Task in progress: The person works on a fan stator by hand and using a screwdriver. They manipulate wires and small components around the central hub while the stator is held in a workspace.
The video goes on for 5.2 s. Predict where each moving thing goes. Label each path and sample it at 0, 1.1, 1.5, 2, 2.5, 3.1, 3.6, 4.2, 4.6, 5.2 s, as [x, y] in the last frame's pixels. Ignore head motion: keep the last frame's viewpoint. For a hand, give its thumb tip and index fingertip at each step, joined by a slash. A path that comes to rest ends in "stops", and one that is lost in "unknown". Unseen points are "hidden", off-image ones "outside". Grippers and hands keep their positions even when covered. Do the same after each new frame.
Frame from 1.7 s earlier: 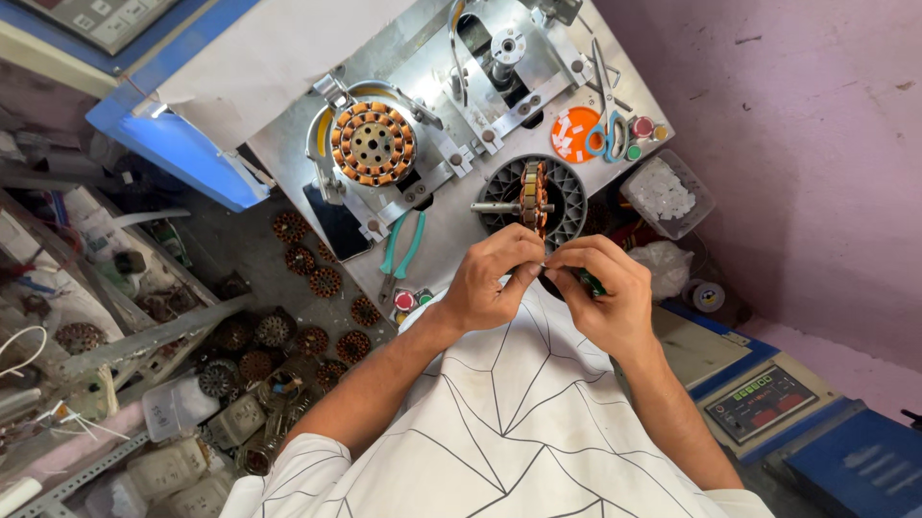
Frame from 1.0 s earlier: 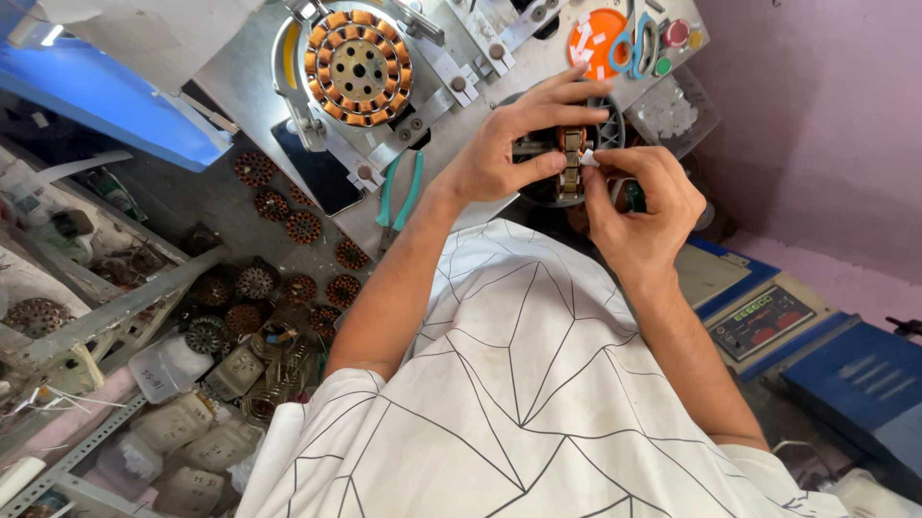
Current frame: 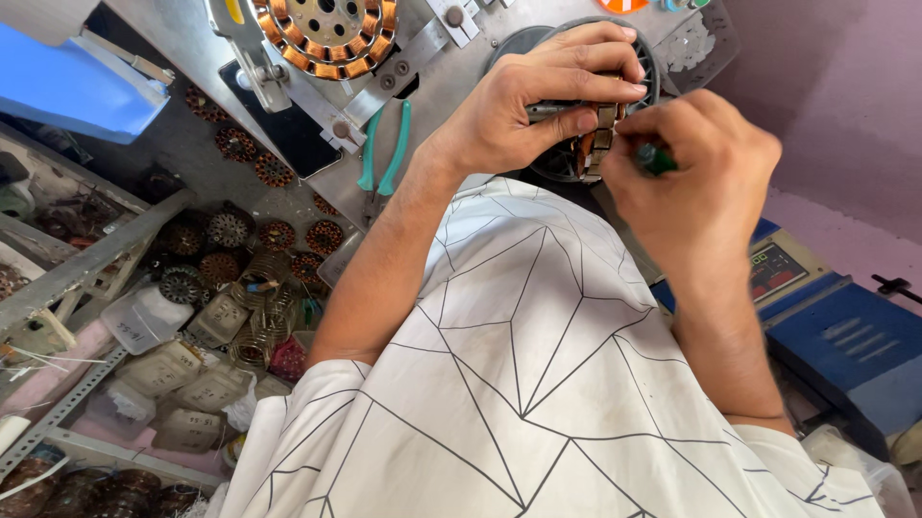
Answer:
copper-wound fan stator with shaft: [598, 132] [585, 115] [584, 107] [591, 127] [591, 113] [594, 89] [594, 129] [598, 135] [592, 145] [588, 133]
green-handled screwdriver: [653, 158] [690, 84] [680, 74] [687, 96] [723, 78] [728, 172] [630, 186] [691, 114] [723, 104] [678, 118]
left hand: [597, 129]/[632, 93] [579, 184]/[633, 68] [577, 169]/[619, 56] [582, 118]/[619, 69] [597, 175]/[634, 8] [604, 151]/[620, 2] [588, 119]/[621, 77] [587, 126]/[627, 80] [582, 127]/[617, 92] [582, 119]/[608, 63]
right hand: [624, 137]/[635, 135] [610, 109]/[627, 91] [603, 102]/[618, 87] [612, 111]/[628, 93] [671, 81]/[717, 4] [670, 142]/[808, 157] [614, 157]/[649, 208] [644, 112]/[726, 92] [653, 107]/[801, 48] [637, 116]/[700, 81]

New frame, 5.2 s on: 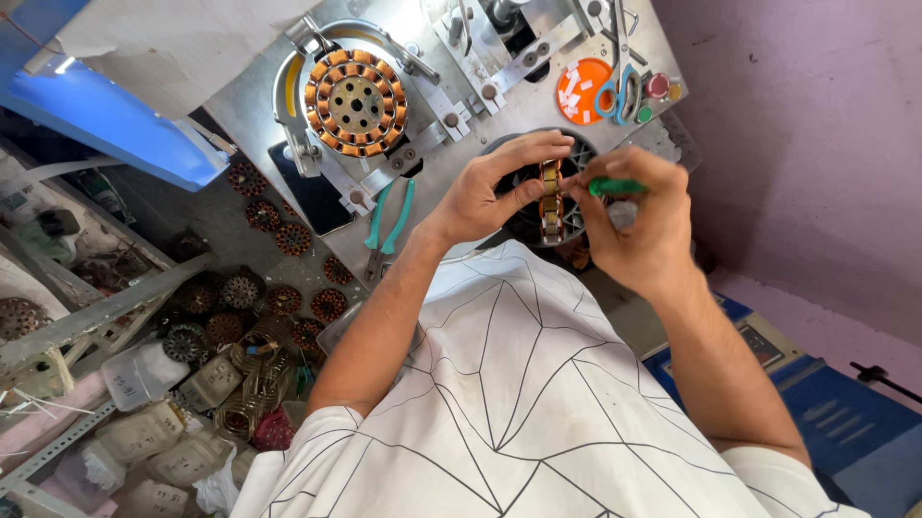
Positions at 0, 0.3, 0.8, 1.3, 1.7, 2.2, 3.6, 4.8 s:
copper-wound fan stator with shaft: [550, 197] [576, 219] [576, 219] [576, 219] [576, 219] [576, 219] [513, 187] [511, 205]
green-handled screwdriver: [611, 187] [686, 113] [627, 143] [635, 120] [691, 278] [629, 283] [595, 267] [631, 196]
small white insulation piece: hidden hidden hidden hidden [624, 252] [584, 266] [569, 216] [576, 220]
left hand: [546, 187]/[562, 148] [592, 337]/[574, 264] [713, 395]/[728, 329] [617, 205]/[623, 170] [619, 255]/[625, 241] [569, 270]/[573, 263] [548, 222]/[559, 187] [548, 247]/[570, 180]
right hand: [585, 186]/[619, 160] [672, 85]/[682, 69] [562, 102]/[561, 94] [606, 114]/[612, 110] [632, 256]/[644, 242] [598, 266]/[598, 264] [570, 222]/[579, 219] [582, 218]/[586, 207]

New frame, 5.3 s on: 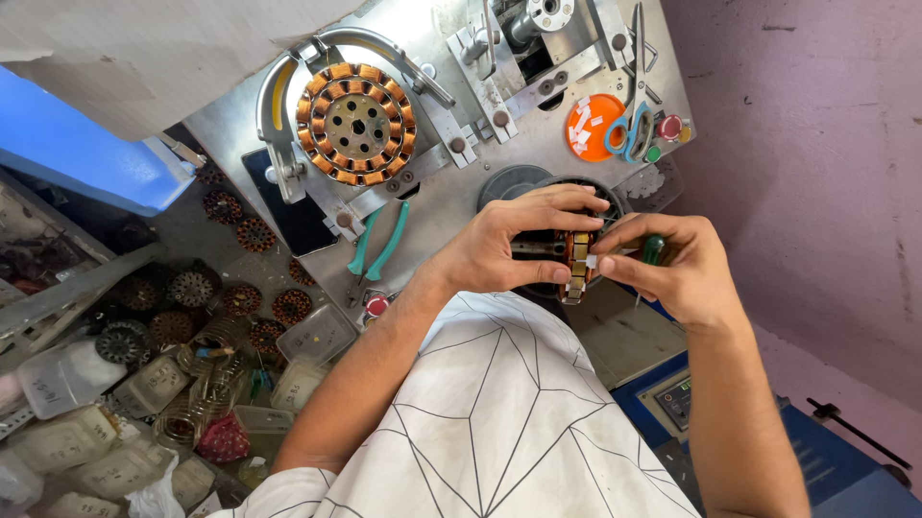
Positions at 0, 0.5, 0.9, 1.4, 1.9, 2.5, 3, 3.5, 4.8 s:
copper-wound fan stator with shaft: [578, 259] [584, 266] [587, 266] [586, 266] [590, 271] [597, 267] [596, 261] [601, 259] [605, 279]
green-handled screwdriver: [650, 252] [645, 273] [639, 293] [625, 313] [647, 323] [630, 323] [615, 326] [620, 331] [662, 273]
small white insulation piece: [592, 260] [594, 260] [595, 264] [598, 268] [608, 275] [600, 271] [599, 271] [603, 277] [599, 270]
left hand: [569, 279]/[596, 226] [576, 258]/[606, 229] [577, 260]/[601, 237] [575, 264]/[599, 239] [579, 265]/[604, 242] [576, 276]/[604, 240] [573, 276]/[601, 239] [577, 279]/[602, 243] [579, 268]/[608, 238]
right hand: [601, 262]/[603, 249] [595, 263]/[603, 255] [602, 272]/[612, 270] [603, 274]/[615, 278] [613, 280]/[623, 287] [602, 278]/[614, 286] [594, 277]/[607, 285] [599, 283]/[613, 292] [603, 273]/[607, 259]

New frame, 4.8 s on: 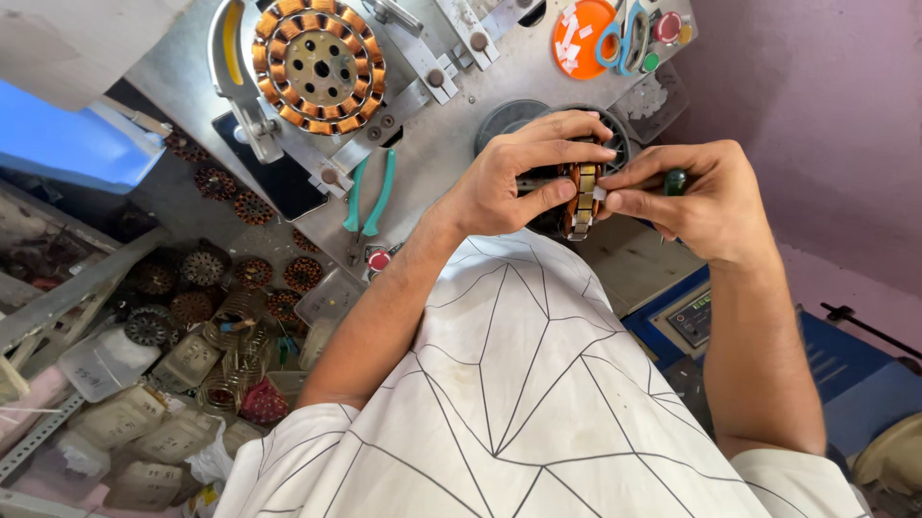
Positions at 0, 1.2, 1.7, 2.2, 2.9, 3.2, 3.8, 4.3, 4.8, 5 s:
copper-wound fan stator with shaft: [583, 194] [595, 203] [583, 173] [590, 167] [592, 168] [581, 177] [559, 181] [612, 206] [598, 211] [591, 196]
green-handled screwdriver: [673, 184] [657, 184] [696, 182] [724, 185] [653, 189] [658, 201] [613, 188] outside [740, 200] [730, 204]
left hand: [579, 195]/[605, 156] [589, 229]/[623, 145] [595, 223]/[613, 99] [570, 183]/[607, 131] [590, 226]/[564, 193] [580, 235]/[561, 203] [562, 238]/[549, 210] [574, 213]/[583, 161] [580, 205]/[621, 174] [582, 193]/[612, 163]
right hand: [608, 196]/[611, 180] [603, 181]/[614, 170] [726, 160]/[745, 137] [662, 175]/[780, 179] [623, 177]/[626, 144] [629, 181]/[618, 169] [571, 195]/[603, 152] [827, 512]/[913, 451] [724, 191]/[814, 171] [668, 198]/[796, 208]

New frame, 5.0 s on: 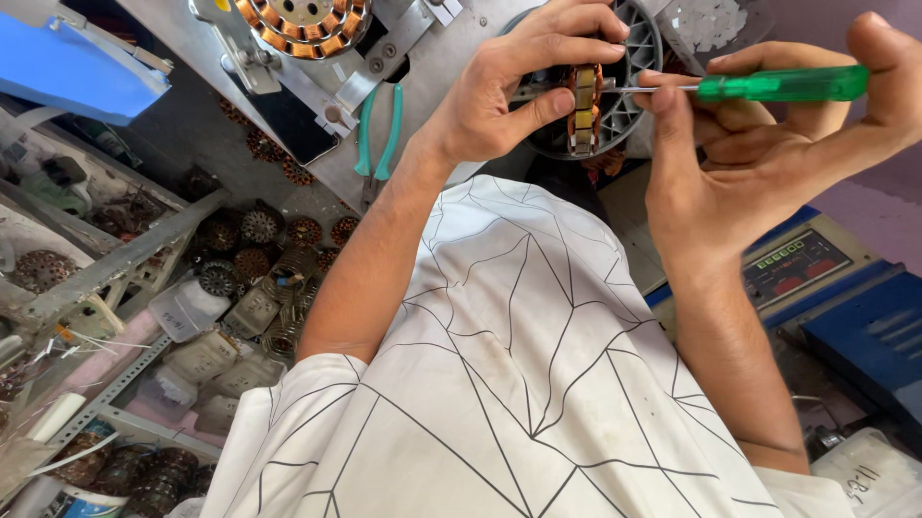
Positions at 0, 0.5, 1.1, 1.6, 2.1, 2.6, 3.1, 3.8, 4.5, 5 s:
copper-wound fan stator with shaft: [585, 101] [584, 95] [596, 107] [592, 128] [588, 129] [588, 129] [588, 129] [588, 129] [575, 110] [568, 102]
green-handled screwdriver: [749, 88] [695, 67] [719, 61] outside outside outside outside [635, 215] [659, 163] [653, 148]
small white insulation piece: hidden hidden hidden hidden hidden hidden hidden [581, 201] [604, 107] [604, 78]
left hand: [578, 103]/[611, 60] [582, 98]/[601, 59] [585, 102]/[609, 65] [558, 133]/[592, 62] [484, 132]/[489, 67] [554, 121]/[555, 98] [556, 126]/[552, 101] [573, 199]/[570, 188] [571, 109]/[597, 64] unknown
right hand: [677, 96]/[832, 73] [640, 87]/[780, 23] [657, 95]/[729, 55] outside outside outside outside [595, 190]/[600, 183] [609, 107]/[620, 110] [608, 84]/[619, 87]

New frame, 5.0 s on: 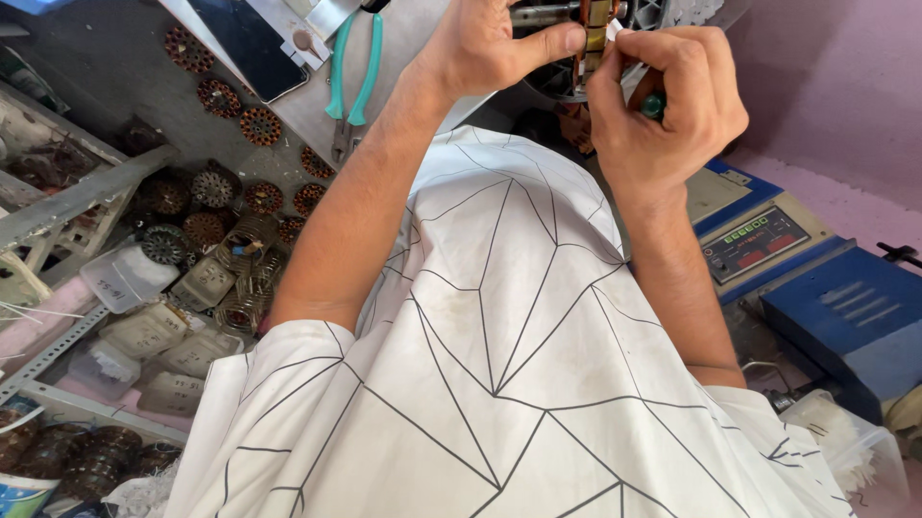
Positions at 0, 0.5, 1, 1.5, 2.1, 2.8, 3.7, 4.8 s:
copper-wound fan stator with shaft: [578, 50] [572, 42] [566, 35] [561, 37] [557, 37] [555, 47] [564, 58] [575, 42]
green-handled screwdriver: [651, 105] [648, 73] [645, 63] [655, 62] [637, 69] [644, 59] [673, 19] [716, 57]
small white insulation piece: [614, 30] [597, 26] [587, 27] [584, 30] [580, 33] [584, 41] [592, 50] hidden
right hand: [615, 39]/[629, 39] [622, 56]/[609, 40] [608, 46]/[602, 41] [612, 45]/[603, 38] [605, 53]/[595, 41] [604, 51]/[600, 42] [589, 45]/[605, 27] [664, 52]/[800, 11]

